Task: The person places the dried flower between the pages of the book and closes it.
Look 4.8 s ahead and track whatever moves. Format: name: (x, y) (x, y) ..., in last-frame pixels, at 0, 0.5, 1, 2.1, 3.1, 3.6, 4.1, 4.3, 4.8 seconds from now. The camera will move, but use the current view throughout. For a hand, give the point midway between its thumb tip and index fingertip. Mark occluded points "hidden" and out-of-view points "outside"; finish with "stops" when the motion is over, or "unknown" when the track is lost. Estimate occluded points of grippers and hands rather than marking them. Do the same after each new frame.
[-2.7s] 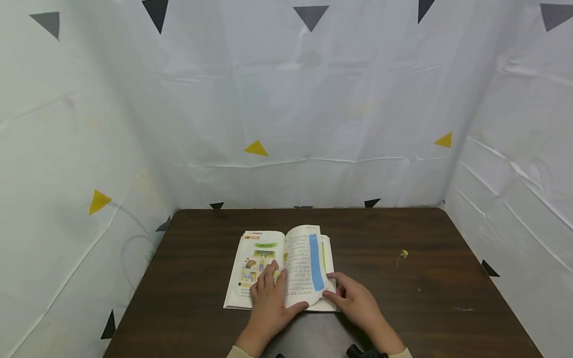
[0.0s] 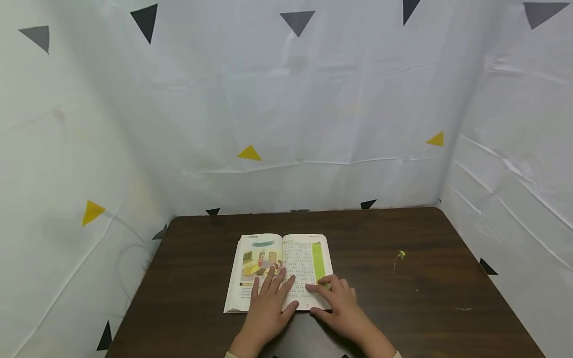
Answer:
small dried yellow flower: (399, 257) (399, 257) (399, 257) (399, 257) (385, 265) (381, 266) (377, 268) (381, 265) (373, 268)
right hand: (309, 293) (312, 293) (325, 287) (387, 266) (387, 273) (384, 276) (381, 277) (381, 275) (373, 268)

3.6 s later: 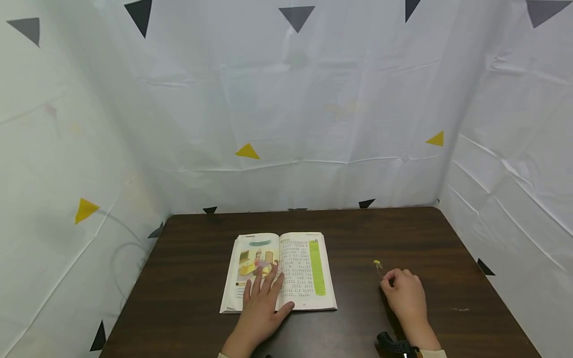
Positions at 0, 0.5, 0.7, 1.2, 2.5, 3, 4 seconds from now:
small dried yellow flower: (379, 266) (375, 268) (378, 265) (370, 268) (292, 270) (287, 272) (284, 274)
right hand: (382, 276) (379, 277) (379, 275) (371, 268) (294, 271) (294, 274) (285, 280)

